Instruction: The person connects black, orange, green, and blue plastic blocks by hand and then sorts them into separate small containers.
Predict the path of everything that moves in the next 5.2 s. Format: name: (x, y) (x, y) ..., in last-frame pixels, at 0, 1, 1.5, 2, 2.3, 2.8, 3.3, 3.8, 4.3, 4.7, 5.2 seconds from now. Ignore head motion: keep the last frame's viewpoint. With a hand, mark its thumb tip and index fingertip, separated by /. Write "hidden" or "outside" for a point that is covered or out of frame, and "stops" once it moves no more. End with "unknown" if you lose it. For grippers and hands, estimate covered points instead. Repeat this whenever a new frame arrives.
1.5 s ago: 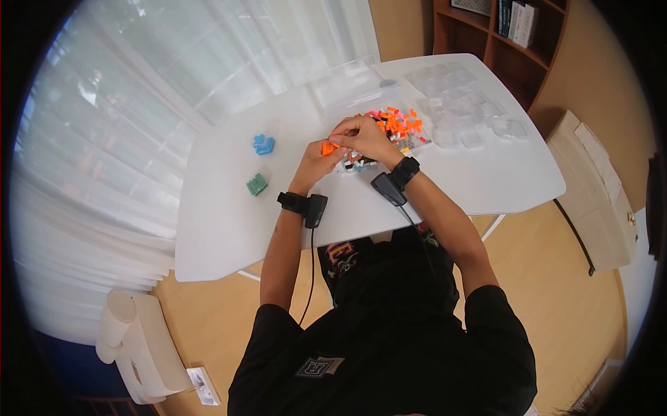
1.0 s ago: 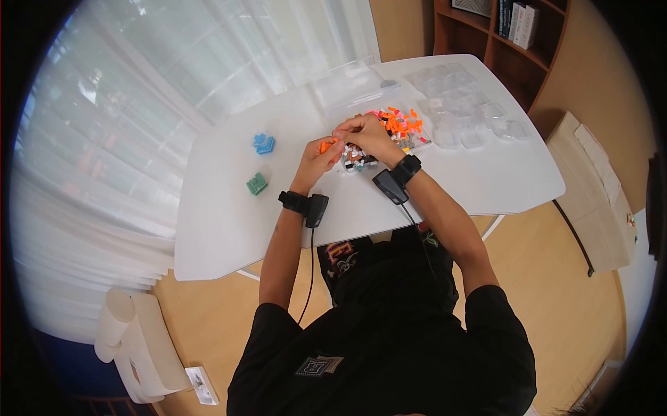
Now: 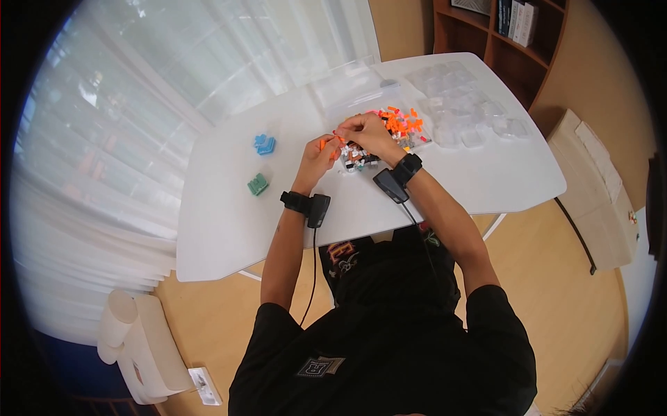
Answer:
left hand: (337, 139)/(343, 146) (346, 126)/(345, 127) (332, 121)/(338, 128) (332, 123)/(338, 129) (332, 122)/(340, 129) (328, 122)/(338, 128) (332, 126)/(340, 133) (331, 117)/(341, 125) (334, 127)/(342, 135) stops
right hand: (338, 133)/(338, 133) (346, 121)/(344, 119) (339, 126)/(335, 122) (339, 127)/(336, 121) (343, 127)/(340, 120) (339, 129)/(340, 123) (340, 133)/(342, 129) (365, 106)/(365, 103) (344, 131)/(345, 125) stops

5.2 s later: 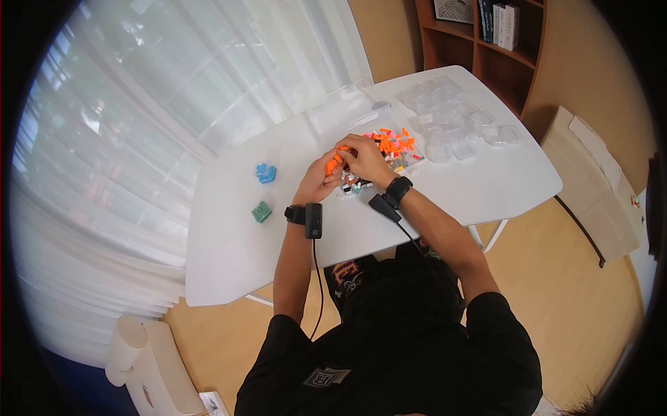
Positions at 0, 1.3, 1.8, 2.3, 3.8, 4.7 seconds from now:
bunch of orange blocks: (332, 164) (324, 139) (319, 158) (318, 157) (333, 161) (331, 162)
left hand: (332, 149)/(339, 158) (339, 129)/(344, 137) (336, 149)/(339, 148) (334, 150)/(338, 153) (321, 142)/(343, 154) (347, 167)/(345, 169)
right hand: (340, 151)/(338, 148) (361, 125)/(361, 127) (342, 145)/(338, 145) (341, 147)/(333, 150) (331, 168)/(328, 154) (333, 165)/(332, 156)

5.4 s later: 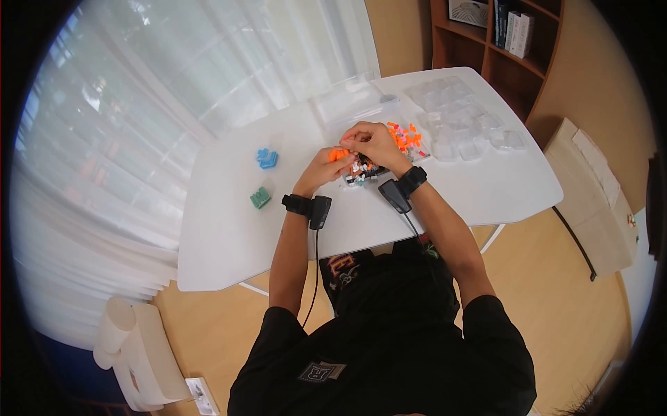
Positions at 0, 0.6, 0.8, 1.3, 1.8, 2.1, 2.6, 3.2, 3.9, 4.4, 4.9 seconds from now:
left hand: (354, 156)/(352, 165) (329, 134)/(345, 146) (332, 136)/(344, 145) (330, 137)/(340, 149) (327, 134)/(339, 148) (330, 135)/(341, 144) (336, 139)/(341, 148) stops
right hand: (345, 142)/(347, 141) (341, 142)/(342, 136) (339, 147)/(340, 136) (341, 143)/(340, 140) (359, 127)/(360, 121) (340, 148)/(338, 139) (341, 147)/(339, 142) (338, 146)/(337, 142) (354, 128)/(351, 128) (340, 148)/(338, 144) (342, 148)/(342, 142)

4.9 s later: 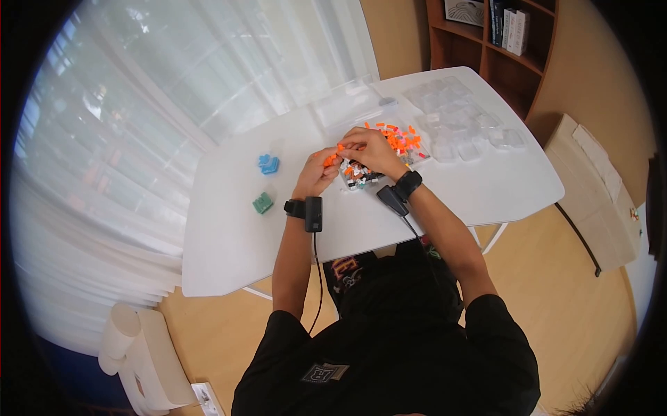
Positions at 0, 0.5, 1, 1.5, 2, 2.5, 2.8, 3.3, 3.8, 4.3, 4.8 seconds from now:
right hand: (342, 152)/(342, 146) (339, 150)/(339, 147) (348, 136)/(346, 131) (354, 137)/(350, 124) (343, 160)/(340, 149) (342, 156)/(336, 139) (341, 159)/(339, 149) (337, 156)/(335, 150) (344, 144)/(340, 138) (341, 156)/(337, 145) (348, 147)/(348, 141)

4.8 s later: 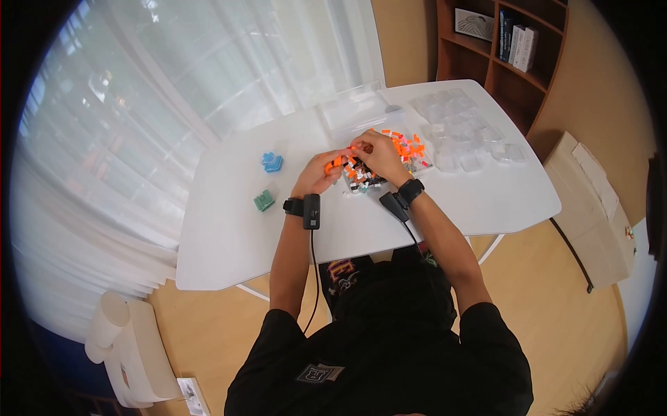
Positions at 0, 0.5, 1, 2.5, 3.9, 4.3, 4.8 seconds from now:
left hand: (338, 149)/(348, 154) (337, 150)/(345, 152) (340, 151)/(348, 157) (352, 160)/(352, 163) (348, 157)/(350, 159) stops
right hand: (354, 151)/(355, 145) (346, 161)/(341, 149) (346, 156)/(346, 154) (350, 152)/(353, 155) (354, 149)/(352, 147) (350, 151)/(347, 154) (350, 149)/(351, 149)

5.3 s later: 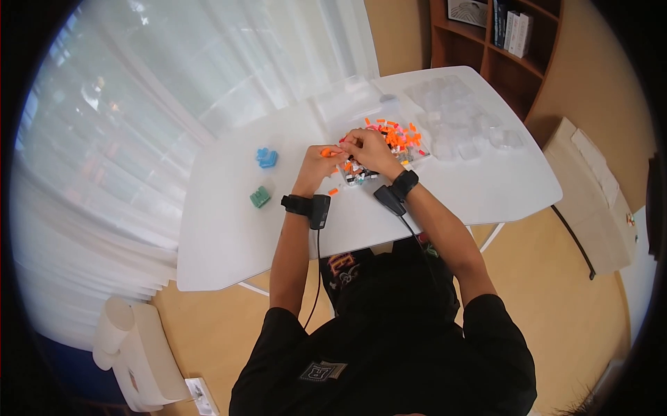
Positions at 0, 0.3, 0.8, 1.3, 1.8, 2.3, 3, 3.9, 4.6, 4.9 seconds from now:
left hand: (345, 155)/(345, 158) (340, 146)/(343, 152) (332, 148)/(341, 145) (335, 146)/(343, 151) (334, 150)/(340, 160) (334, 144)/(340, 154) stops
right hand: (341, 146)/(346, 149) (354, 131)/(357, 128) (358, 130)/(354, 123) (339, 155)/(336, 144) (344, 155)/(343, 149) (345, 146)/(343, 134) (339, 155)/(339, 152) (367, 127)/(363, 117) (345, 146)/(341, 137) (356, 134)/(352, 125)

